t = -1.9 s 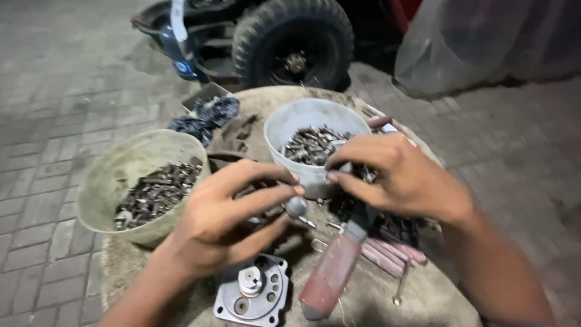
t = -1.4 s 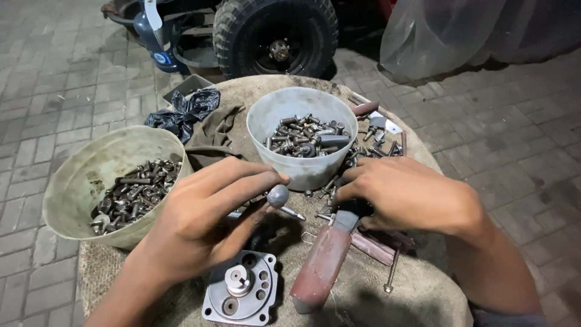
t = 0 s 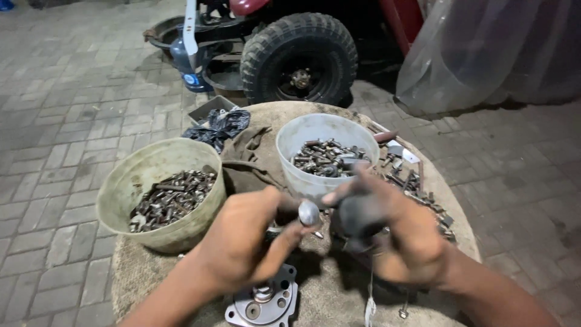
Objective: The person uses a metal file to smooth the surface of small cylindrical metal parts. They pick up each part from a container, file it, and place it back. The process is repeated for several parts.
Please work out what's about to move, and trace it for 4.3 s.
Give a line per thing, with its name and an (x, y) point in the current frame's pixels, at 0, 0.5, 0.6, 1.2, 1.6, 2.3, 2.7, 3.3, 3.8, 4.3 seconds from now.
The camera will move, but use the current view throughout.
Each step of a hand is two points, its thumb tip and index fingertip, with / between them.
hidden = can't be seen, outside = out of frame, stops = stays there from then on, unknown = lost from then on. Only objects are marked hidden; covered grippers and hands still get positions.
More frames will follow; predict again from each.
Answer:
small cylindrical metal part with round head: (308, 213) (322, 238) (316, 228) (303, 220) (311, 225) (319, 224) (307, 223) (313, 223) (314, 227) (312, 214)
reddish file with dark abrasive end: (360, 221) (339, 270) (333, 239) (323, 239) (327, 244) (336, 268) (363, 220) (350, 216) (336, 237) (330, 231)
left hand: (304, 230)/(302, 213) (317, 251)/(302, 246) (310, 244)/(300, 237) (301, 241)/(289, 236) (308, 245)/(293, 232) (314, 249)/(299, 235) (296, 235)/(302, 215) (309, 239)/(311, 214) (312, 249)/(304, 236) (309, 238)/(308, 227)
right hand: (356, 225)/(357, 183) (356, 258)/(339, 218) (350, 248)/(332, 196) (341, 242)/(327, 200) (340, 241)/(330, 201) (336, 296)/(332, 220) (373, 235)/(370, 174) (357, 226)/(357, 177) (346, 234)/(337, 197) (338, 233)/(331, 192)

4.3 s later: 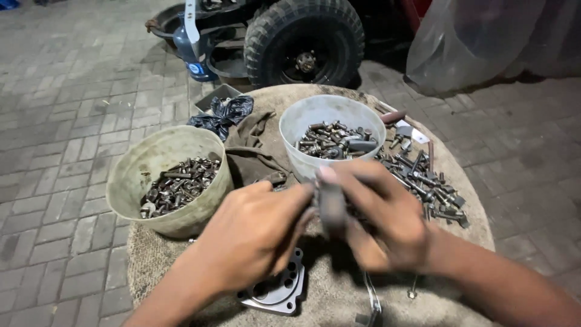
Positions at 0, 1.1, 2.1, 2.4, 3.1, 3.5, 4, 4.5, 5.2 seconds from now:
small cylindrical metal part with round head: (315, 193) (318, 207) (316, 201) (307, 202) (308, 198) (309, 204) (299, 195) (295, 185) (313, 218)
reddish file with dark abrasive end: (332, 209) (352, 220) (347, 224) (328, 209) (331, 215) (331, 206) (334, 175) (351, 177) (328, 220)
left hand: (312, 218)/(311, 207) (313, 224)/(314, 216) (309, 217)/(309, 218) (303, 218)/(292, 225) (301, 212)/(295, 219) (293, 214)/(284, 229) (289, 205)/(308, 182) (288, 193)/(296, 202) (311, 234)/(289, 238)
right hand: (342, 212)/(333, 170) (338, 221)/(350, 173) (334, 218)/(338, 180) (329, 218)/(325, 173) (325, 219)/(325, 175) (334, 214)/(329, 170) (331, 194)/(334, 149) (346, 199)/(355, 146) (343, 242)/(328, 185)

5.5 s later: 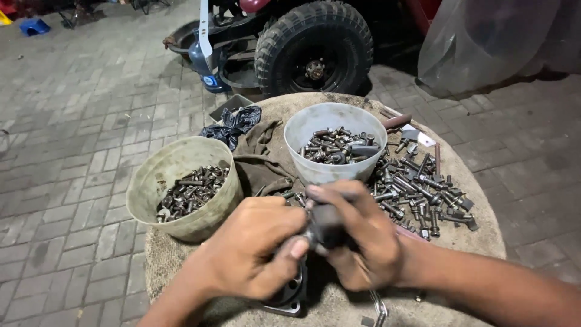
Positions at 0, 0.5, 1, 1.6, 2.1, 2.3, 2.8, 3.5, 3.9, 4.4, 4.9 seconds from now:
small cylindrical metal part with round head: (309, 234) (303, 222) (304, 225) (305, 228) (303, 219) (303, 220) hidden hidden hidden hidden hidden
reddish file with dark abrasive end: (328, 226) (325, 224) (326, 228) (318, 215) (316, 213) (316, 210) (321, 221) (324, 232) (324, 227) (328, 231) (325, 216)
left hand: (303, 248)/(302, 252) (301, 235)/(286, 239) (301, 235)/(285, 241) (305, 241)/(291, 243) (301, 231)/(299, 222) (300, 233)/(307, 218) (302, 234)/(293, 232) (304, 233)/(305, 224) (305, 235)/(297, 230) (302, 236)/(298, 230) (305, 233)/(303, 227)
right hand: (329, 247)/(319, 191) (328, 245)/(320, 190) (324, 243)/(320, 191) (327, 242)/(318, 181) (317, 232)/(308, 189) (315, 230)/(307, 185) (323, 239)/(316, 185) (330, 255)/(315, 198) (329, 250)/(317, 194) (335, 257)/(317, 199) (329, 235)/(317, 184)

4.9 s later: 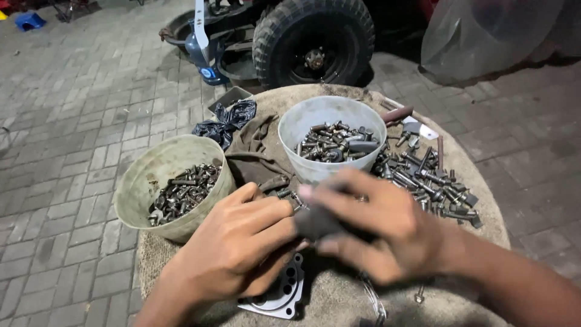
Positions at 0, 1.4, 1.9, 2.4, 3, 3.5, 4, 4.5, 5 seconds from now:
small cylindrical metal part with round head: hidden (300, 231) (302, 223) (300, 232) (284, 236) (291, 232) (290, 226) (295, 227) (316, 236)
reddish file with dark abrasive end: (320, 224) (339, 194) (327, 218) (315, 224) (306, 235) (326, 212) (311, 214) (315, 214) (353, 185)
left hand: (298, 242)/(297, 235) (289, 235)/(306, 218) (296, 234)/(304, 212) (296, 238)/(318, 220) (283, 241)/(294, 230) (279, 240)/(296, 234) (285, 230)/(273, 236) (294, 231)/(299, 232) (303, 244)/(330, 227)
right hand: (324, 244)/(309, 190) (337, 219)/(343, 156) (327, 242)/(324, 186) (320, 242)/(313, 194) (313, 256)/(307, 207) (320, 233)/(321, 179) (313, 237)/(307, 184) (314, 235)/(311, 182) (346, 211)/(364, 148)

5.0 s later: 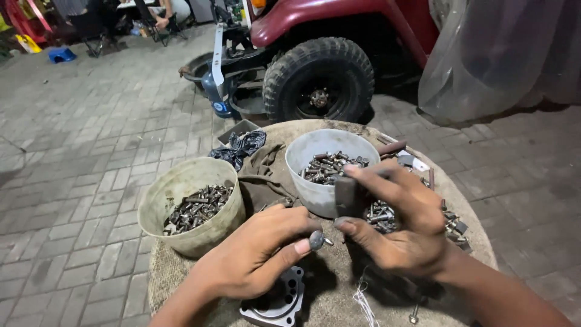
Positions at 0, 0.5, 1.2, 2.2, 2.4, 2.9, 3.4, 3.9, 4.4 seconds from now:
small cylindrical metal part with round head: (316, 240) (313, 239) (300, 233) (305, 220) (303, 219) (307, 220) (303, 215) stops
reddish file with dark abrasive end: (348, 198) (337, 208) (315, 238) (323, 214) (321, 214) (326, 212) (323, 211) stops
left hand: (306, 244)/(328, 234) (303, 243)/(323, 233) (299, 237)/(310, 219) (302, 234)/(303, 218) (303, 234)/(296, 223) (301, 232)/(295, 229) (300, 224)/(289, 227) (299, 221)/(293, 215) (291, 223)/(292, 212)
right hand: (342, 220)/(356, 169) (334, 226)/(340, 179) (320, 257)/(315, 212) (320, 236)/(321, 189) (321, 236)/(321, 189) (323, 230)/(325, 185) (317, 229)/(321, 184) (315, 233)/(317, 190) (316, 233)/(318, 188)

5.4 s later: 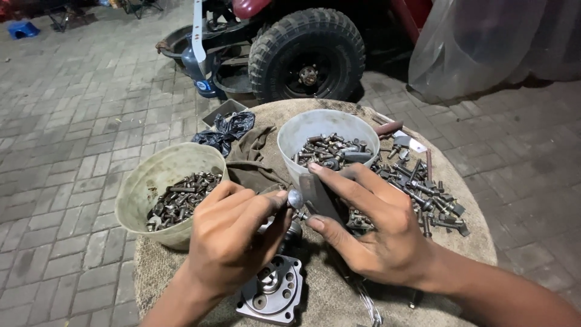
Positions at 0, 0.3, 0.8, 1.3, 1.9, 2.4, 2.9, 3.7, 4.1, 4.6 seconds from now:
small cylindrical metal part with round head: (295, 198) (300, 206) (305, 213) (300, 213) (309, 227) (302, 218) (299, 211) (298, 212) (296, 210) (297, 207)
reddish file with dark abrasive end: (323, 207) (321, 205) (325, 208) (321, 207) (348, 198) (342, 190) (324, 212) (317, 208) (312, 215) (317, 209)
left hand: (291, 208)/(280, 204) (296, 212)/(288, 210) (298, 216)/(297, 214) (294, 217)/(288, 222) (299, 227)/(296, 225) (298, 224)/(295, 207) (293, 224)/(293, 205) (290, 222)/(279, 227) (288, 220)/(278, 227) (286, 215)/(283, 219)
right hand: (313, 220)/(316, 166) (312, 220)/(316, 167) (312, 225)/(324, 169) (307, 227)/(325, 177) (335, 189)/(372, 142) (332, 215)/(348, 168) (323, 222)/(332, 191) (318, 217)/(321, 192) (312, 222)/(317, 200) (319, 224)/(317, 187)

